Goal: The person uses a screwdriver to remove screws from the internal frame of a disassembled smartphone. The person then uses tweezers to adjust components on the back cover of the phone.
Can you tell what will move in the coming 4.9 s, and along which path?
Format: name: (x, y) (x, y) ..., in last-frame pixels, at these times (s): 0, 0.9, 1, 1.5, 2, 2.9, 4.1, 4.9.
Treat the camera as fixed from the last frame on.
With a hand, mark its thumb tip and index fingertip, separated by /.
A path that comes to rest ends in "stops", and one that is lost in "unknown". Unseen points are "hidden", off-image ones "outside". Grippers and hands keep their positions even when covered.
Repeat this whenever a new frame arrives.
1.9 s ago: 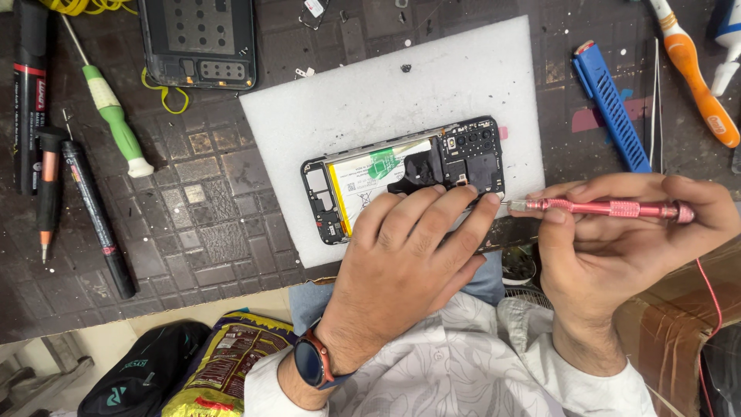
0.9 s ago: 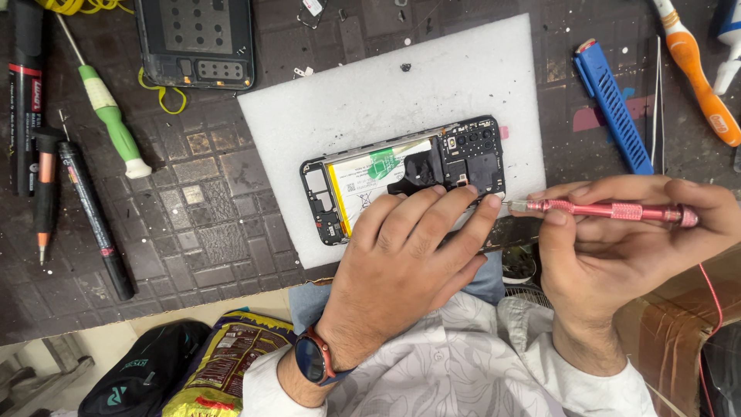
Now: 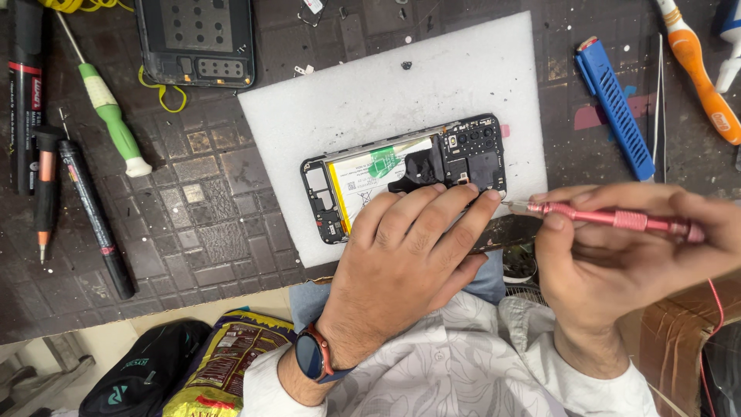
pink precision screwdriver: (604, 218) (555, 228) (569, 215) (576, 209) (573, 215) (578, 207) (574, 215) (506, 32)
left hand: (482, 260)/(490, 196) (491, 291)/(480, 200) (486, 287)/(469, 199) (401, 229)/(337, 119) (399, 229)/(336, 124) stops
right hand: (557, 209)/(661, 206) (558, 264)/(594, 237) (556, 247)/(626, 236) (558, 228)/(623, 195) (568, 234)/(616, 218) (550, 222)/(623, 225) (536, 240)/(589, 193) (464, 49)/outside

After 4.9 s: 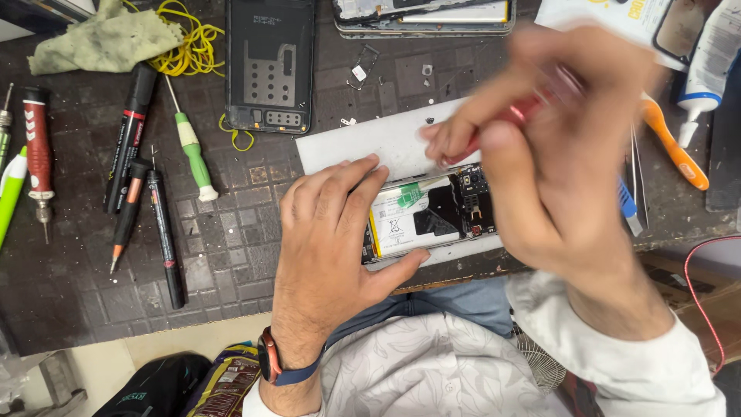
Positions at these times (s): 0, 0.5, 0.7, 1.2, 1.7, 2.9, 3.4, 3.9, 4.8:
pink precision screwdriver: (516, 114) (290, 77) (288, 78) (269, 82) (436, 48) (467, 31) (452, 36) (622, 127) (588, 149)
right hand: (490, 121)/(538, 46) (300, 96)/(312, 73) (303, 90)/(313, 70) (309, 97)/(314, 78) (420, 66)/(439, 55) (493, 31)/(484, 29) (458, 43)/(459, 39) (609, 123)/(660, 88) (556, 151)/(635, 120)

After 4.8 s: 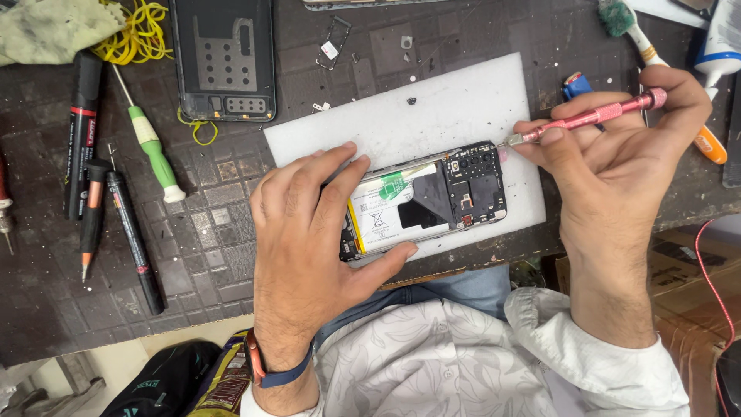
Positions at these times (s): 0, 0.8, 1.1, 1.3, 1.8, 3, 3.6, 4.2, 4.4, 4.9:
pink precision screwdriver: (588, 118) (586, 119) (595, 127) (599, 137) (537, 149) (551, 128) (574, 109) (558, 123) (582, 123) (571, 126)
right hand: (552, 122)/(644, 79) (551, 124)/(643, 80) (557, 130)/(662, 93) (547, 133)/(653, 122) (525, 164)/(555, 138) (546, 151)/(581, 117) (530, 131)/(593, 101) (544, 139)/(581, 111) (534, 136)/(594, 124) (530, 140)/(591, 113)

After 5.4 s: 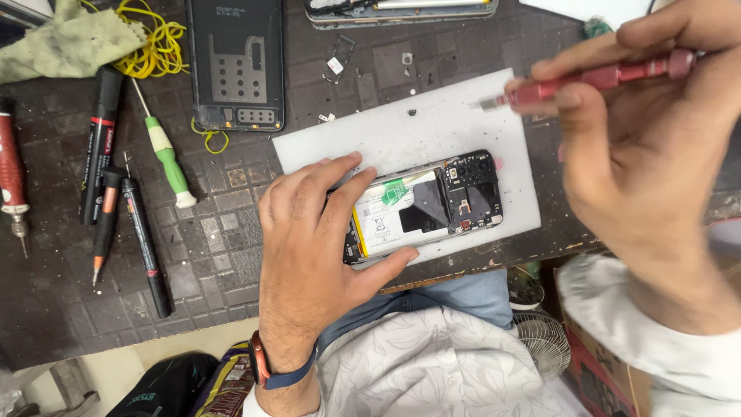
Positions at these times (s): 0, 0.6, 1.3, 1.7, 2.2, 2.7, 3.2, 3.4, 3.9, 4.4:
pink precision screwdriver: (593, 81) (501, 71) (570, 117) (586, 175) (551, 207) stops
right hand: (559, 70)/(626, 42) (492, 61)/(531, 54) (549, 123)/(620, 70) (551, 184)/(641, 132) (511, 214)/(596, 160) (506, 217)/(583, 167) (509, 215)/(584, 175) (510, 215)/(584, 172) (506, 217)/(582, 178) (508, 216)/(577, 180)

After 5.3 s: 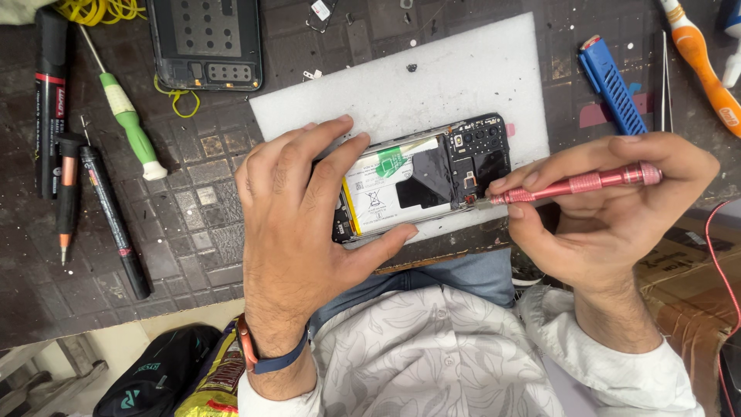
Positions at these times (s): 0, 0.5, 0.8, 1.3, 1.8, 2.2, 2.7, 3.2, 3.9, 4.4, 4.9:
pink precision screwdriver: (572, 186) (587, 193) (562, 232) (559, 227) (526, 246) (526, 217) (527, 217) (487, 218) (469, 210) (476, 212) (488, 215)
right hand: (519, 193)/(604, 145) (532, 192)/(663, 152) (507, 227)/(552, 201) (500, 221)/(548, 195) (498, 289)/(479, 260) (513, 259)/(542, 219) (519, 251)/(553, 209) (519, 260)/(505, 224) (520, 261)/(476, 207) (519, 260)/(489, 217) (531, 269)/(504, 226)

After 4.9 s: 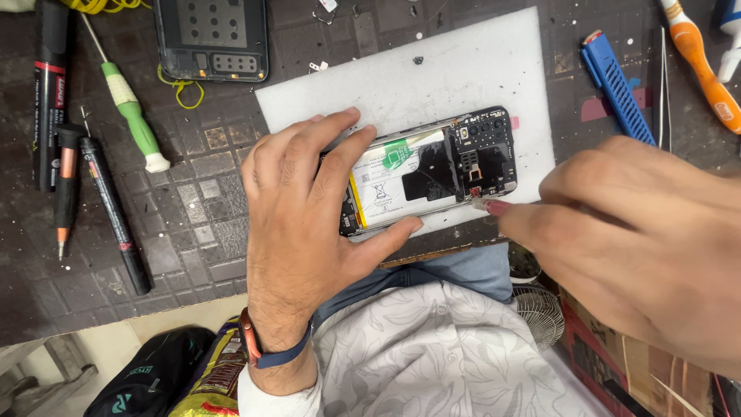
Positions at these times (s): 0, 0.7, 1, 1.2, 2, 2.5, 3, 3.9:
pink precision screwdriver: (498, 207) (658, 119) (645, 98) (638, 95) (541, 112) (531, 108) (523, 104) (515, 104)
right hand: (540, 260)/(515, 217) (728, 115)/(653, 125) (606, 105)/(673, 87) (574, 106)/(728, 67) (492, 124)/(596, 32) (480, 141)/(489, 100) (501, 129)/(533, 81) (514, 135)/(530, 84)

